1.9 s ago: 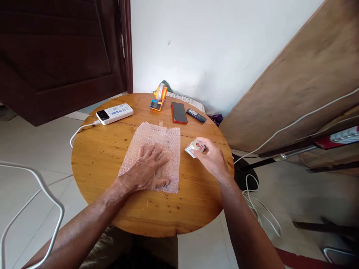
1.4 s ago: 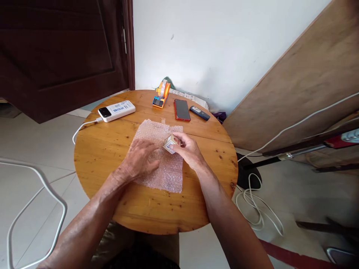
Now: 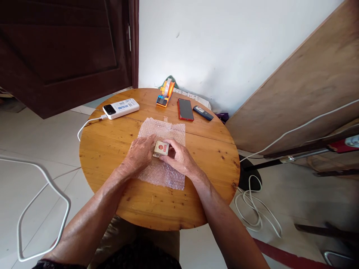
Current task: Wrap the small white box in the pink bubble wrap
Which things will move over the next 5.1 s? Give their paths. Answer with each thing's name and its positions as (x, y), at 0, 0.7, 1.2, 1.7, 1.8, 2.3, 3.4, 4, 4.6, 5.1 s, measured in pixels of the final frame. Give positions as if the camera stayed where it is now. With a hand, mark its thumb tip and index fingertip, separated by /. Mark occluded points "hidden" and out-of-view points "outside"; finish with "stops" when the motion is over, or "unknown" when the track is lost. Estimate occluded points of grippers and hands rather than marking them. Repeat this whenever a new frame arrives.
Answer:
pink bubble wrap sheet: (160, 153) (160, 153) (160, 153) (160, 153) (160, 153) (160, 144) (168, 146) stops
left hand: (149, 148)/(155, 136) (148, 149)/(157, 138) (148, 145)/(156, 136) (145, 143)/(155, 137) (142, 144)/(152, 138) (151, 163)/(155, 157) (160, 149)/(157, 151) (159, 148)/(158, 150) stops
right hand: (161, 157)/(160, 143) (161, 156)/(159, 142) (160, 170)/(158, 160) (166, 178)/(163, 182) (165, 182)/(164, 183) (178, 162)/(175, 169) (174, 148)/(172, 145) stops

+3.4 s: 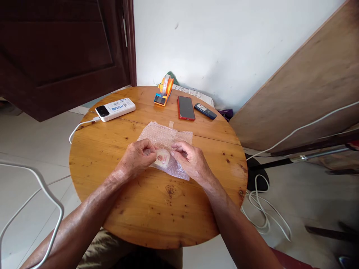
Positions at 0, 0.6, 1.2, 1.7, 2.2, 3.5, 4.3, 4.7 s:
pink bubble wrap sheet: (165, 150) (163, 150) (160, 148) (162, 150) (158, 146) (159, 147) (163, 148) (165, 146)
left hand: (155, 154)/(153, 156) (155, 153)/(154, 154) (155, 153)/(154, 153) (155, 153)/(155, 153) (155, 153)/(155, 153) (132, 156)/(129, 157) (144, 158)/(138, 161) (152, 157)/(148, 161)
right hand: (172, 152)/(170, 149) (173, 151)/(170, 148) (174, 154)/(167, 148) (172, 153)/(169, 146) (167, 160)/(161, 161) (157, 163)/(153, 160) (156, 163)/(154, 162) (158, 165)/(154, 155)

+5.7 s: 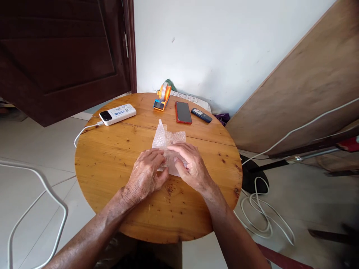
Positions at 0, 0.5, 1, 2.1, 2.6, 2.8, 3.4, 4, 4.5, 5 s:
left hand: (165, 166)/(167, 166) (155, 161)/(164, 160) (164, 161)/(165, 161) (165, 162)/(167, 161) (162, 165)/(166, 152) (157, 164)/(159, 146) (160, 161)/(164, 153) (159, 164)/(170, 158) (160, 165)/(171, 155) (159, 162)/(168, 152)
right hand: (179, 160)/(165, 148) (167, 156)/(159, 151) (179, 152)/(171, 146) (176, 160)/(178, 149) (168, 155)/(169, 144) (168, 164)/(165, 147) (178, 161)/(175, 144) (179, 147)/(175, 140) (169, 141)/(171, 141) (167, 139)/(169, 138)

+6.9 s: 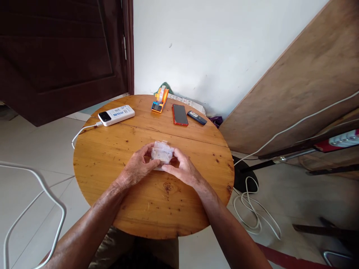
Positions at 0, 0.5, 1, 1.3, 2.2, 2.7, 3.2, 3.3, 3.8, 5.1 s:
pink bubble wrap sheet: (162, 155) (162, 161) (160, 162) (161, 161) (159, 163) (158, 162) stops
left hand: (161, 161)/(159, 145) (162, 162)/(158, 145) (162, 159)/(157, 143) (161, 159)/(156, 142) (161, 154)/(158, 146) (159, 154)/(157, 146) (154, 149)/(150, 143) (148, 145)/(146, 141) (131, 137)/(133, 138) (157, 156)/(155, 144)
right hand: (163, 165)/(162, 150) (162, 165)/(161, 154) (163, 157)/(158, 152) (163, 146)/(161, 151) (165, 158)/(160, 159) (166, 168)/(159, 161) (164, 192)/(155, 188) (154, 200)/(144, 194) outside (161, 164)/(156, 159)

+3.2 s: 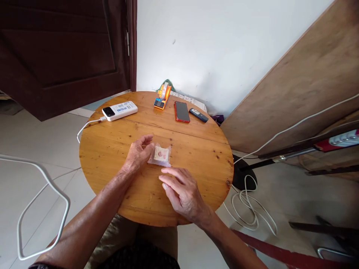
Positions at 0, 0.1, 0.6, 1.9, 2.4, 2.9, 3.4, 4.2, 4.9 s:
left hand: (156, 144)/(153, 138) (151, 140)/(148, 136) (134, 132)/(136, 133) (159, 151)/(158, 139) (158, 150)/(158, 140) (154, 148)/(154, 138) (157, 151)/(156, 136) (153, 148)/(154, 141) (163, 154)/(158, 140)
right hand: (166, 184)/(157, 180) (157, 191)/(147, 185) outside (163, 158)/(158, 153) (163, 159)/(156, 152) (169, 156)/(166, 150) (164, 161)/(161, 145) (165, 157)/(164, 154) (170, 148)/(169, 151)

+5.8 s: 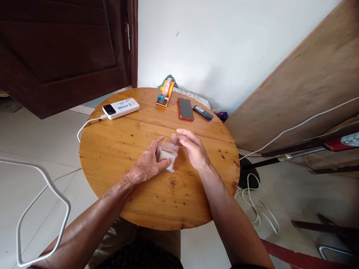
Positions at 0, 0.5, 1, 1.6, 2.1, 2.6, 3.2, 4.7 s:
pink bubble wrap sheet: (168, 155) (168, 152) (172, 149) (166, 152) (170, 150) (171, 147) (170, 141) (169, 158)
left hand: (169, 160)/(163, 137) (170, 161)/(164, 135) (174, 160)/(167, 138) (167, 159)/(169, 140) (161, 148)/(162, 134) unknown
right hand: (180, 139)/(177, 132) (173, 136)/(173, 132) (180, 121)/(180, 119) (174, 131)/(176, 130) (186, 130)/(186, 136) (178, 136)/(177, 140) (187, 133)/(187, 140) (173, 162)/(168, 144)

